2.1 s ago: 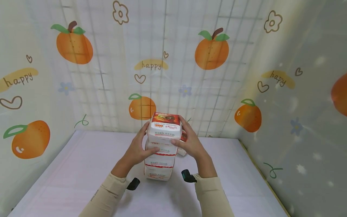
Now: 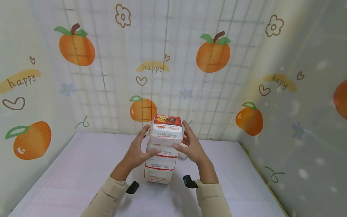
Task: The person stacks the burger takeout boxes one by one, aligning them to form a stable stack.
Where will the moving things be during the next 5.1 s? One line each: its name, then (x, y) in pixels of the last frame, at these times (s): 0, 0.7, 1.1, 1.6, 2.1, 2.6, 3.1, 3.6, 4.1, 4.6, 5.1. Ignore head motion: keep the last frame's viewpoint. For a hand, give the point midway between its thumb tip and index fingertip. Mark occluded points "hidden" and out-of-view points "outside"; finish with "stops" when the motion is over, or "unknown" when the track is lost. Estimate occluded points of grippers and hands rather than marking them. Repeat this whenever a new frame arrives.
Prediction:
white burger takeout box with red printed lid: (184, 146) (184, 146) (184, 146) (184, 146) (186, 145) (185, 145) (185, 144) (185, 144) (185, 144) (188, 141) (190, 133)
right hand: (189, 131) (207, 136) (204, 143) (197, 143) (197, 143) (196, 145) (196, 144) (194, 145) (194, 144) (197, 142) (201, 135)

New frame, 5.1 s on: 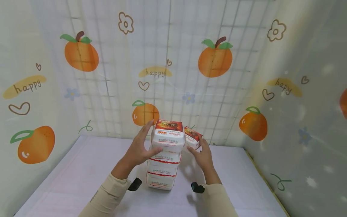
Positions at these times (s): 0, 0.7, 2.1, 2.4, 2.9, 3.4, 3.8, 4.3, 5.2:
white burger takeout box with red printed lid: (191, 138) (195, 131) (195, 110) (189, 110) (181, 112) (175, 115) (174, 116) stops
right hand: (203, 139) (210, 133) (214, 111) (208, 110) (201, 111) (195, 113) (194, 115) (193, 117) (193, 118)

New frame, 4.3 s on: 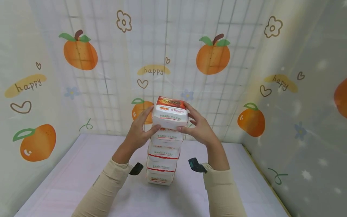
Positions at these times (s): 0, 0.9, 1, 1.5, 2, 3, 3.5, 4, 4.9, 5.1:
left hand: (169, 116) (168, 117) (168, 118) (168, 118) (168, 118) (169, 123) stops
right hand: (191, 114) (191, 115) (191, 115) (191, 115) (191, 115) (189, 121) (188, 121) (189, 120) (192, 119) (193, 120)

